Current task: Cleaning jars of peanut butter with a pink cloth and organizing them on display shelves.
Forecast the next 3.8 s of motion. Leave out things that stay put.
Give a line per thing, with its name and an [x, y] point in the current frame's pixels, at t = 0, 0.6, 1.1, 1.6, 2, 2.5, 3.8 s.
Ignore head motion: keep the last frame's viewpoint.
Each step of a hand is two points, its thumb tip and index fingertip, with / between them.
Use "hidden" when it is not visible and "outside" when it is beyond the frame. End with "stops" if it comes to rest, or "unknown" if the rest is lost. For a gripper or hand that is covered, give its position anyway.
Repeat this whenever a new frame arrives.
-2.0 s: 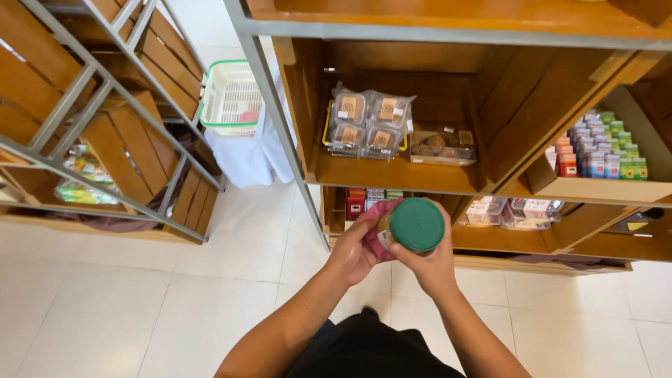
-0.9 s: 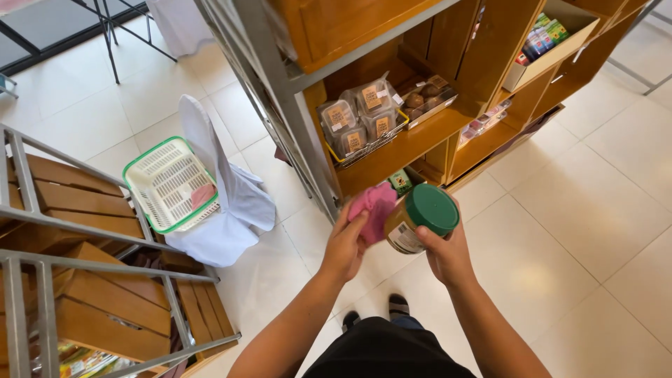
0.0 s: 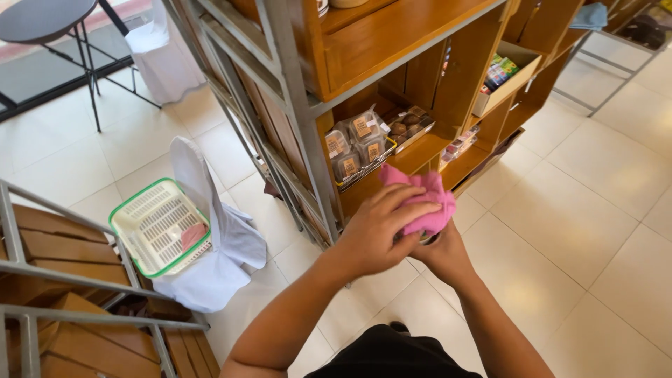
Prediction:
pink cloth: [425, 203] [415, 199] [418, 203] [388, 210] [391, 201] [442, 142] outside
green-lidded peanut butter jar: [428, 233] [420, 239] [441, 217] [429, 200] [444, 196] [462, 181] outside
left hand: [412, 225]/[425, 197] [411, 212]/[426, 197] [406, 231]/[412, 204] [380, 203]/[398, 183] [384, 201]/[396, 174] [431, 181]/[463, 154] outside
right hand: [401, 242]/[430, 191] [412, 269]/[421, 224] [448, 212]/[436, 196] [420, 218]/[448, 184] [414, 219]/[442, 179] [432, 200]/[461, 158] outside

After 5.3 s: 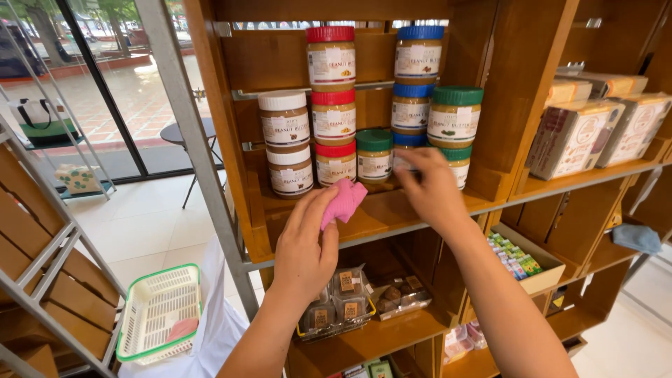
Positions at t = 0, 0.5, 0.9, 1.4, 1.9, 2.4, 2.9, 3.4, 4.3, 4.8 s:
pink cloth: [343, 202] [344, 201] [349, 203] [318, 275] [258, 377] outside outside [281, 300] [345, 213] [350, 214]
green-lidded peanut butter jar: [455, 116] [450, 115] [473, 107] [425, 286] outside outside outside [387, 285] [380, 119] [375, 116]
left hand: [330, 223]/[333, 188] [332, 225]/[334, 189] [334, 226]/[336, 190] [298, 305]/[297, 267] outside/[249, 372] outside outside [258, 332]/[255, 305] [342, 244]/[349, 208] [345, 245]/[353, 210]
right hand: [398, 172]/[398, 152] [431, 135]/[482, 103] [439, 125]/[485, 100] [385, 304]/[446, 270] outside outside outside [352, 313]/[400, 272] [370, 139]/[406, 108] [374, 140]/[402, 109]

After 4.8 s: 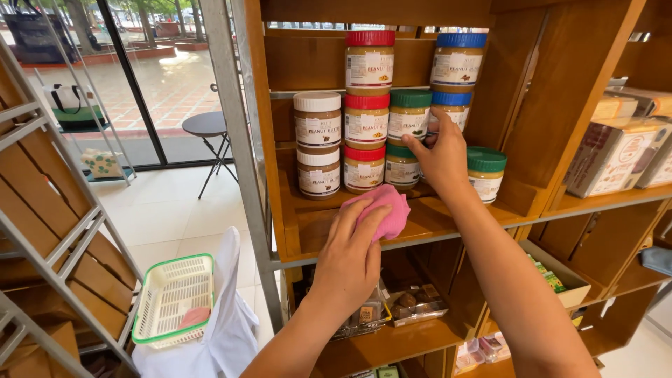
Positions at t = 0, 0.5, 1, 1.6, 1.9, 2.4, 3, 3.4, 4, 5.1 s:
pink cloth: [382, 211] [395, 210] [408, 258] [389, 282] [372, 332] outside outside outside outside outside
green-lidded peanut butter jar: [483, 174] [482, 166] [477, 172] [464, 250] [408, 366] outside outside outside outside outside
left hand: [374, 241]/[386, 207] [380, 243]/[392, 210] [386, 293]/[401, 265] [362, 318]/[372, 286] [351, 362]/[372, 334] outside outside outside outside outside/[367, 375]
right hand: [406, 140]/[436, 110] [470, 167]/[506, 134] [455, 185]/[509, 144] [428, 275]/[494, 223] [369, 365]/[422, 315] outside outside outside outside outside

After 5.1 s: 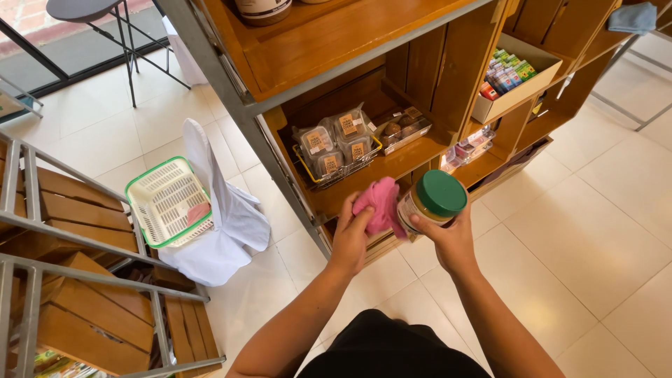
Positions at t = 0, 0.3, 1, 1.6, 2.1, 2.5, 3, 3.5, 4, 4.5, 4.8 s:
pink cloth: [380, 206] [416, 197] [440, 174] [445, 141] outside outside outside outside outside outside outside
green-lidded peanut butter jar: [432, 203] [433, 211] [448, 218] [504, 100] outside outside outside outside stops
left hand: [370, 210]/[371, 192] [409, 223]/[418, 203] [427, 181]/[441, 165] [430, 136]/[431, 111] outside outside outside outside outside outside outside
right hand: [414, 220]/[441, 183] [415, 226]/[441, 191] [446, 249]/[454, 198] [493, 136]/[517, 79] outside outside outside outside outside outside outside

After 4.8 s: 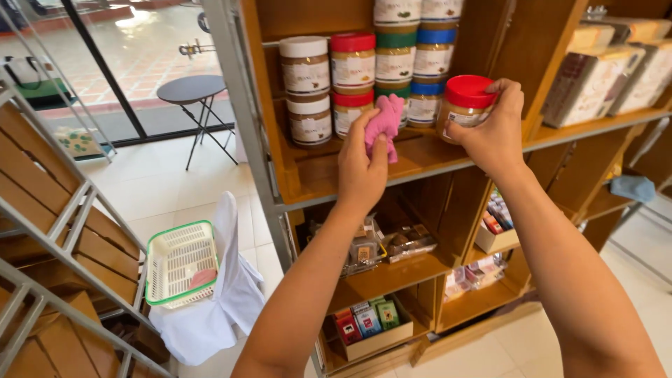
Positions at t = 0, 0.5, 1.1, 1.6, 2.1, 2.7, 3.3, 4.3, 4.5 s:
pink cloth: [384, 125] [371, 116] [331, 115] [334, 117] [342, 113] [374, 108] [388, 112] [343, 114] [347, 110]
red-lidded peanut butter jar: [353, 61] [353, 61] [343, 57] [350, 52] [381, 49] [421, 68] [485, 61] [479, 64] [479, 64]
red-lidded peanut butter jar: [351, 112] [351, 112] [351, 112] [351, 112] [351, 112] [351, 112] [351, 112] [363, 107] [362, 106]
left hand: [381, 135]/[375, 111] [370, 129]/[361, 105] [335, 128]/[315, 107] [339, 130]/[323, 108] [347, 131]/[333, 107] [374, 126]/[364, 99] [386, 128]/[380, 101] [347, 133]/[331, 108] [350, 131]/[335, 106]
right hand: [452, 123]/[492, 87] [447, 120]/[479, 81] [340, 67]/[360, 13] [332, 67]/[365, 39] [357, 68]/[400, 48] [401, 80]/[448, 57] [469, 62]/[513, 31] [354, 130]/[359, 86] [351, 130]/[359, 90]

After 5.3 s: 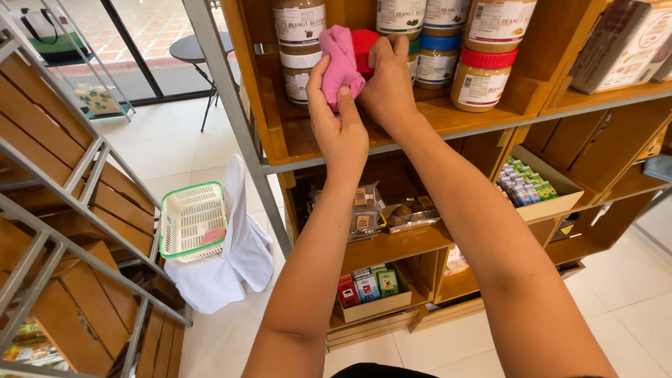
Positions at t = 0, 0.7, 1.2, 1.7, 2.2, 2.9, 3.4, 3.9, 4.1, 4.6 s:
pink cloth: [340, 65] [396, 85] [394, 124] [375, 73] [375, 120] [369, 145] [347, 238] [351, 292] [359, 292] [403, 372]
red-lidded peanut butter jar: [364, 53] [468, 58] [463, 87] [460, 86] [460, 86] [438, 86] [451, 71] [446, 297] [418, 346] outside
left hand: [344, 87]/[328, 56] [389, 98]/[383, 64] [378, 126]/[399, 115] [368, 82]/[373, 83] [360, 120]/[370, 119] [343, 164]/[361, 141] [327, 242]/[335, 216] [324, 270]/[354, 265] [336, 275]/[353, 268] outside/[405, 366]
right hand: [353, 76]/[375, 57] [449, 74]/[501, 60] [444, 92]/[487, 63] [446, 107]/[469, 87] [423, 134]/[426, 126] [429, 87]/[476, 42] [416, 90]/[475, 53] [465, 305]/[445, 274] [412, 355]/[431, 314] outside/[409, 371]

